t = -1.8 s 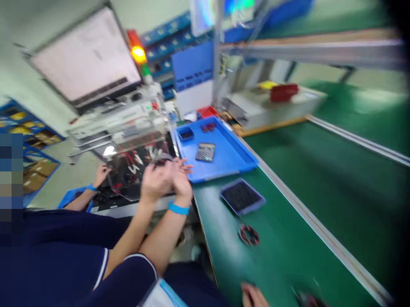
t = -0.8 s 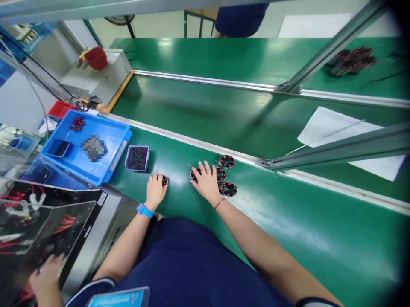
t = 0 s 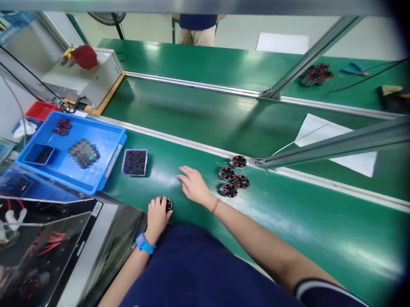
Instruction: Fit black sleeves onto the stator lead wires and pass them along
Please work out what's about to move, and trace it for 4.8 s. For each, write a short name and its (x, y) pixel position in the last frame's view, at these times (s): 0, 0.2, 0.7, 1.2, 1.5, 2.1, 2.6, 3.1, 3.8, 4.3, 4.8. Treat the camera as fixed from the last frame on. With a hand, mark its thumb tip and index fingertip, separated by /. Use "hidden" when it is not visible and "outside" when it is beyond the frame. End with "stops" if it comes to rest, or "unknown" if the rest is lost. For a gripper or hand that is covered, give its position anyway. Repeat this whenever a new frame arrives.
copper-wound stator: (167, 206) (165, 207) (161, 209) (158, 201) (174, 203) (332, 305) outside outside outside outside outside
small black sleeve: hidden hidden hidden (158, 175) (178, 192) outside outside outside outside outside outside
left hand: (169, 210)/(166, 198) (167, 213)/(163, 201) (163, 214)/(160, 198) (161, 205)/(157, 194) (177, 211)/(177, 200) outside outside outside outside outside outside
right hand: (184, 184)/(179, 176) (146, 171)/(142, 167) (136, 158)/(136, 160) (158, 170)/(157, 172) (182, 188)/(181, 188) outside/(382, 297) outside outside outside outside outside

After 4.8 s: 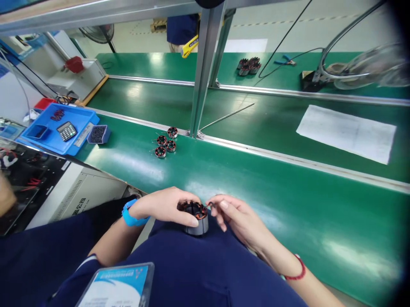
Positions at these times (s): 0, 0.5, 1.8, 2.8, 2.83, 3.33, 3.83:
copper-wound stator: (195, 217) (193, 219) (170, 168) (197, 178) (201, 179) (304, 196) (304, 196)
copper-wound stator: (162, 141) (162, 141) (162, 141) (182, 159) (187, 159) (273, 166) (273, 166)
copper-wound stator: (172, 132) (172, 132) (172, 132) (200, 152) (205, 153) (278, 154) (278, 154)
copper-wound stator: (171, 146) (171, 146) (171, 146) (195, 162) (200, 163) (295, 172) (295, 172)
copper-wound stator: (160, 152) (160, 152) (160, 152) (189, 171) (193, 171) (285, 183) (285, 183)
left hand: (198, 225)/(201, 216) (198, 233)/(200, 219) (170, 173)/(173, 162) (192, 175)/(190, 161) (196, 176)/(195, 162) (274, 201)/(271, 187) (167, 262)/(167, 251)
right hand: (217, 202)/(208, 205) (213, 213)/(209, 212) (192, 181)/(193, 183) (203, 161)/(198, 152) (208, 162)/(203, 152) (288, 239)/(277, 228) (258, 247)/(264, 235)

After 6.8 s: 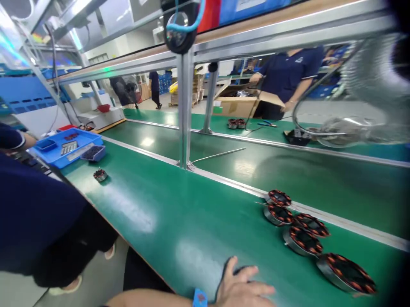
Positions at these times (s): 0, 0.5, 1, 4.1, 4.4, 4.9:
copper-wound stator: (100, 176) (100, 176) (113, 177) (232, 250) stops
purple tray of black sleeves: (94, 153) (94, 153) (94, 153) (190, 194) (239, 196) (239, 196)
left hand: outside (144, 185)/(141, 176) (120, 175)/(115, 174) (203, 210)/(210, 208) (257, 227)/(260, 217) (215, 239)/(223, 228)

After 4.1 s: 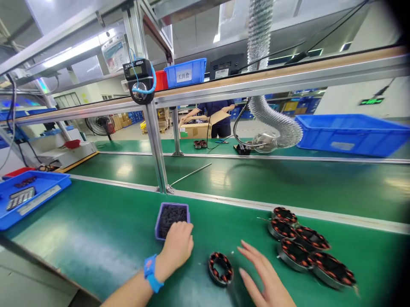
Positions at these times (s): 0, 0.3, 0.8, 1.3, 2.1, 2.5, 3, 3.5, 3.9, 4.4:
copper-wound stator: (221, 269) (221, 269) (221, 269) (221, 269) (222, 263) (215, 257) (211, 248) stops
purple tray of black sleeves: (173, 221) (216, 212) stops
left hand: (187, 236)/(193, 231) (234, 238)/(234, 226) (202, 264)/(207, 249) outside/(209, 248) (224, 284)/(220, 252) (222, 271)/(214, 243) (217, 262)/(209, 237) stops

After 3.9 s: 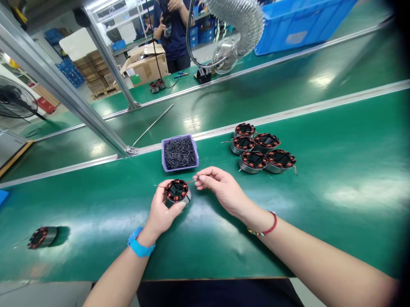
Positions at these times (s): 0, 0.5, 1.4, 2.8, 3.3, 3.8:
copper-wound stator: (177, 193) (177, 193) (179, 199) (188, 206) (200, 199) hidden
copper-wound stator: (42, 237) (42, 237) (42, 237) (42, 237) (42, 237) (48, 243)
left hand: (184, 202)/(174, 183) (184, 201)/(174, 183) (187, 209)/(177, 187) (198, 222)/(192, 192) (138, 190)/(142, 180) (63, 238)/(50, 243)
right hand: (199, 177)/(198, 176) (195, 180)/(194, 180) (194, 182)/(189, 182) (197, 197)/(187, 182) (199, 202)/(189, 188) (197, 182)/(191, 168)

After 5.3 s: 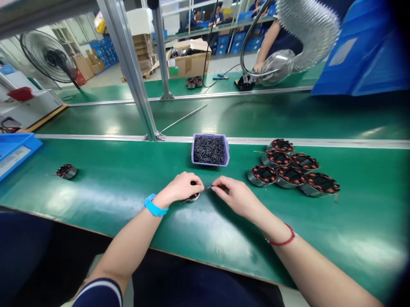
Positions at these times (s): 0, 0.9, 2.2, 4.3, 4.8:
copper-wound stator: (191, 193) (194, 189) (200, 189) hidden hidden

